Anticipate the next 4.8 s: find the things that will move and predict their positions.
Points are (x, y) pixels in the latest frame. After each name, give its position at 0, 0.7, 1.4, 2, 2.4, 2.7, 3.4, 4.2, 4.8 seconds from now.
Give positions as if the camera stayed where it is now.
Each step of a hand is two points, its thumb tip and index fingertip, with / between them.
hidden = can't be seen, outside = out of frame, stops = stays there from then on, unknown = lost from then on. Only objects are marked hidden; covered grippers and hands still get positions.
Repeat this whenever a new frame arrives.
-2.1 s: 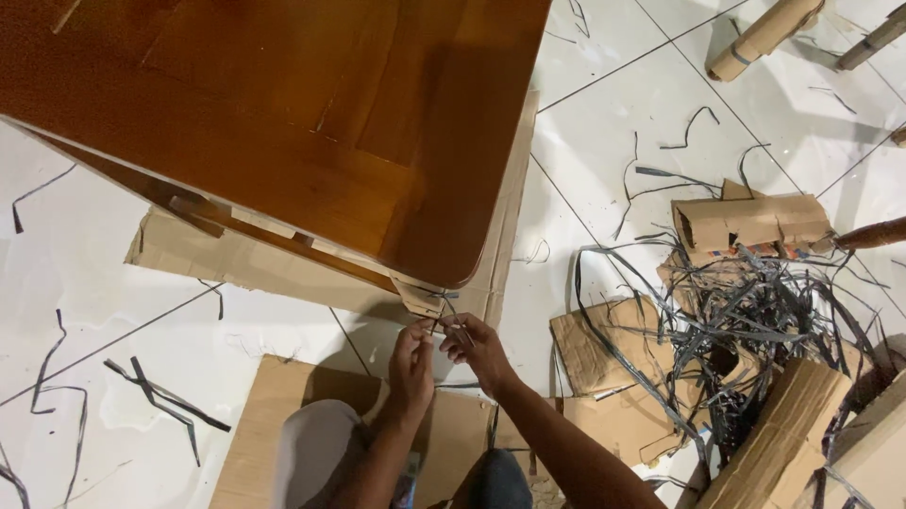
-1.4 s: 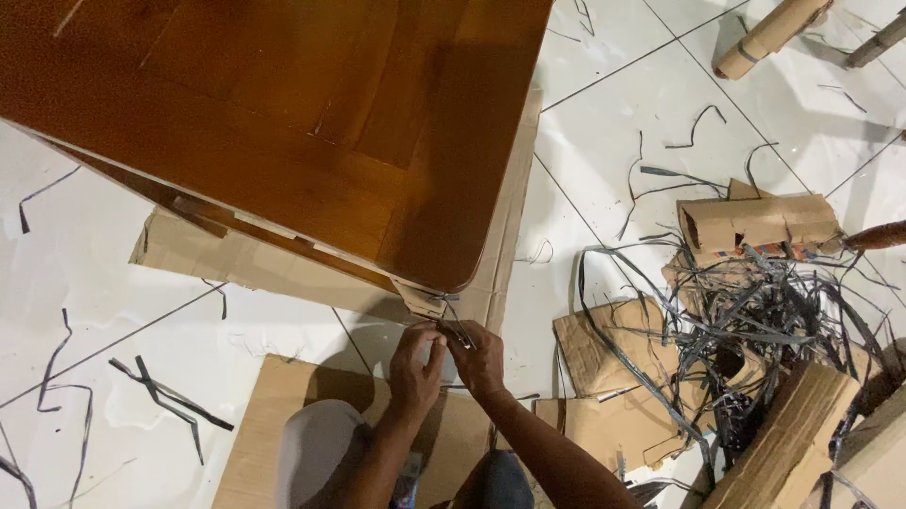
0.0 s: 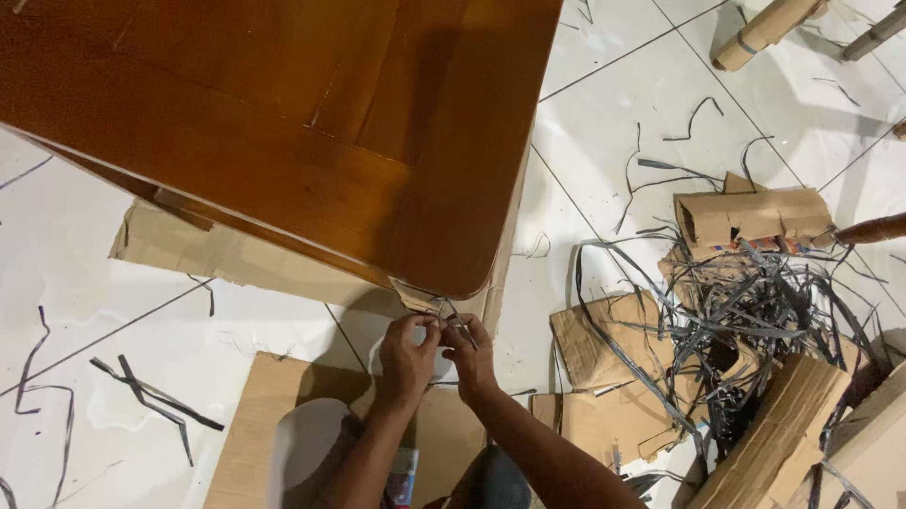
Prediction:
right hand: (441, 322)/(447, 324) (440, 319)/(439, 322) (438, 322)/(436, 323) (444, 323)/(437, 326) (446, 321)/(444, 320) (446, 320)/(440, 322) (449, 327)/(450, 321) (450, 333)/(453, 329) (440, 332)/(445, 344)

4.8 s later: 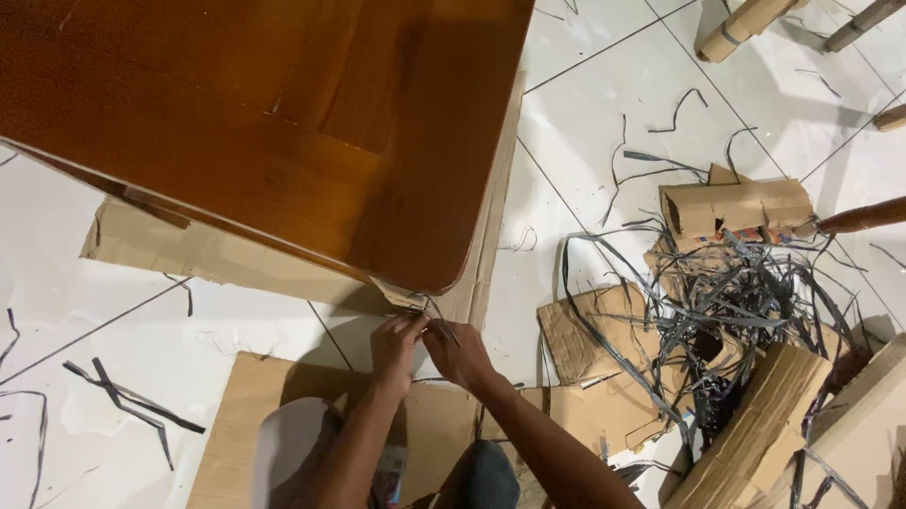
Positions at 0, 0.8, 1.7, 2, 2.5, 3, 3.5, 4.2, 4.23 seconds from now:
brown wooden chair: (262, 120) (262, 120) (262, 120) (262, 120) (254, 48) outside (327, 2) (337, 34) (337, 34)
black plastic tie strip: (428, 314) (427, 316) (408, 314) (403, 313) hidden hidden hidden (535, 268) (535, 268)
left hand: (429, 315)/(424, 318) (427, 317)/(425, 317) (394, 323)/(389, 306) (386, 320)/(376, 301) (341, 271)/(298, 229) (355, 236)/(332, 193) (358, 242)/(330, 225) (438, 348)/(428, 309) (450, 353)/(443, 318)
right hand: (426, 328)/(431, 340) (424, 362)/(430, 373) (417, 328)/(433, 292) (391, 326)/(434, 290) (419, 260)/(410, 255) (487, 195)/(533, 166) (502, 222)/(538, 214) (530, 331)/(537, 315) (539, 335)/(543, 320)

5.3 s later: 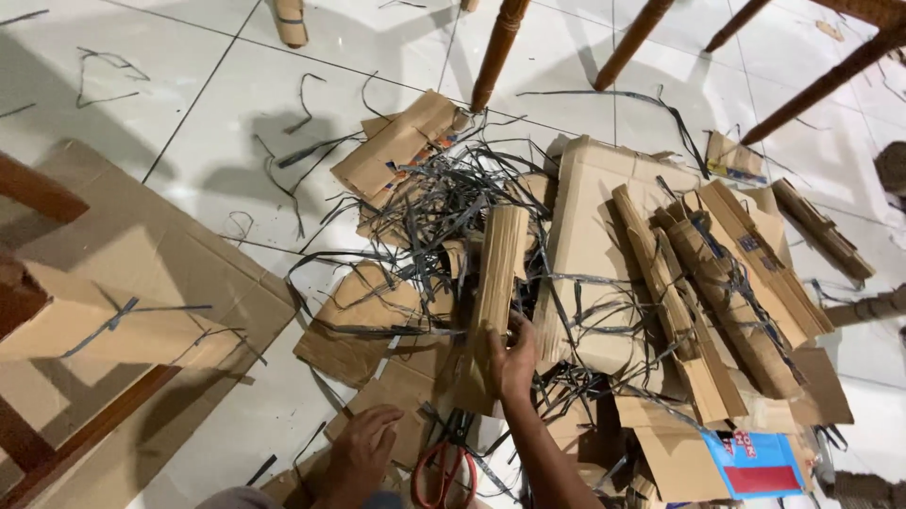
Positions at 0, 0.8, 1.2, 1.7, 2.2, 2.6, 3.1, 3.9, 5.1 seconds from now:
narrow folded cardboard sleeve: (668, 297) (669, 279) (471, 258) (392, 332) (355, 366) (284, 374) (161, 456) outside outside
folded cardboard piece with orange print: (712, 353) (712, 353) (568, 305) outside stops
left hand: (392, 426)/(401, 414) (459, 430)/(467, 423) (460, 410)/(466, 377) (399, 369)/(397, 349) (370, 378)/(381, 356) (319, 410)/(338, 375) (182, 479)/(176, 440) outside outside
right hand: (491, 324)/(509, 312) (653, 350)/(668, 340) (480, 365)/(481, 375) (460, 409)/(450, 423) (453, 372)/(483, 391) (360, 344)/(354, 318) (277, 406)/(273, 393) (150, 446)/(167, 441) (125, 427)/(100, 404)

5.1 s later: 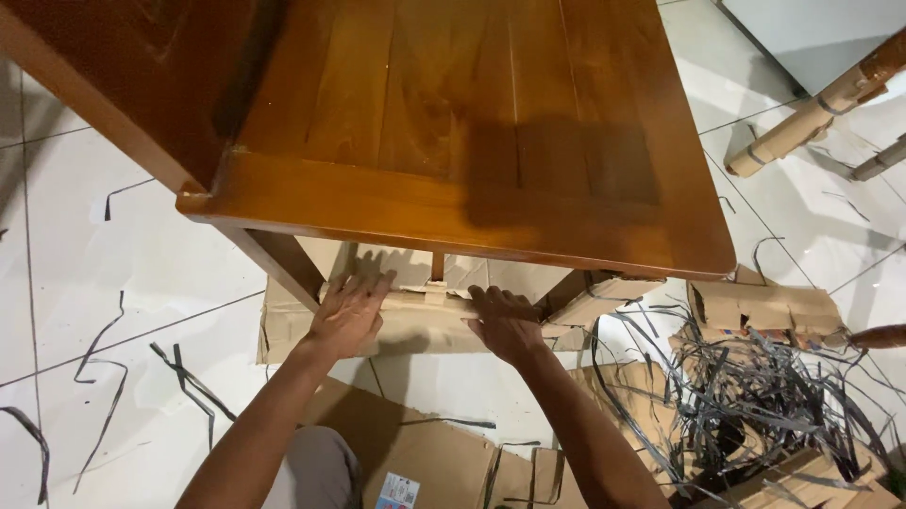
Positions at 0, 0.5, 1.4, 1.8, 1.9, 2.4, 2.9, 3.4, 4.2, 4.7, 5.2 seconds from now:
black plastic tie strip: (491, 478) (491, 478) (491, 478) (491, 478) (491, 478) (501, 455) (528, 376) (518, 343) (508, 333) (511, 325) (505, 326)
left hand: (389, 294)/(390, 268) (393, 303)/(379, 280) (395, 308)/(374, 305) (407, 303)/(382, 290) (393, 312)/(381, 285) (398, 330)/(389, 263) (493, 334)/(505, 307) (497, 326)/(496, 307) (511, 312)/(510, 310) (514, 300)/(508, 298) (508, 301)/(506, 300)
right hand: (470, 319)/(472, 293) (474, 324)/(484, 307) (481, 322)/(483, 312) (495, 394)/(502, 396) (501, 427)/(511, 436) (501, 448)/(502, 457) (535, 381)/(535, 383) (519, 348)/(511, 342) (503, 327)/(507, 326) stops

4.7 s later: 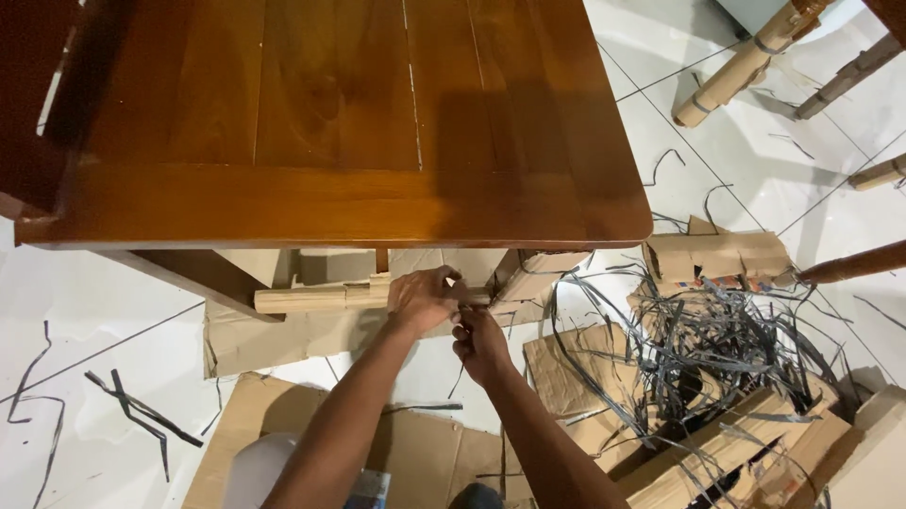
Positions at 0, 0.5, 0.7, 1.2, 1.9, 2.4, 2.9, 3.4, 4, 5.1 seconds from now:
left hand: (464, 285)/(460, 283) (460, 286)/(460, 284) (460, 292)/(464, 282) (460, 282)/(467, 280) (459, 293)/(471, 301) (461, 304)/(465, 298) (463, 299)/(465, 292) (468, 303)/(468, 297) (459, 283)/(456, 283) (463, 278)/(459, 273)
right hand: (458, 314)/(461, 307) (460, 310)/(463, 307) (459, 310)/(461, 306) (471, 319)/(471, 321) (465, 328)/(459, 326) (475, 314)/(478, 312) (478, 314)/(476, 315) (471, 307)/(472, 315) (473, 329)/(470, 330) (474, 326)/(466, 330)

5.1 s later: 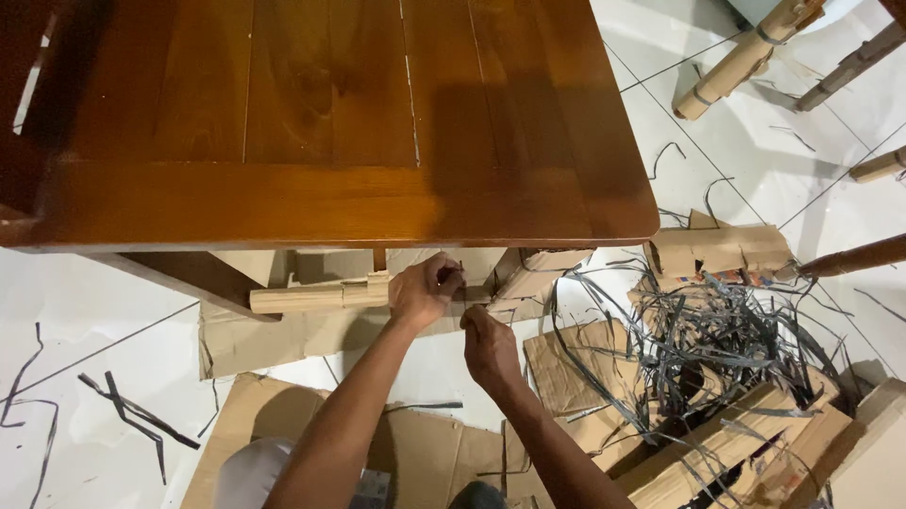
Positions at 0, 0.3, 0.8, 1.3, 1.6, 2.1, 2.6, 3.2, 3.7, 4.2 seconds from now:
left hand: (461, 273)/(457, 269) (460, 274)/(455, 270) (458, 274)/(451, 272) (460, 275)/(454, 268) (462, 274)/(457, 267) (460, 284)/(460, 271) (464, 294)/(465, 287) (461, 291)/(463, 295) (459, 295)/(458, 294) (455, 298)/(454, 295)
right hand: (473, 322)/(465, 326) (472, 325)/(463, 326) (468, 332)/(460, 332) (465, 314)/(464, 313) (465, 310)/(461, 313) (467, 315)/(464, 313) (462, 314)/(466, 307) (461, 312)/(457, 314) (470, 306)/(463, 305) (472, 304)/(477, 306)

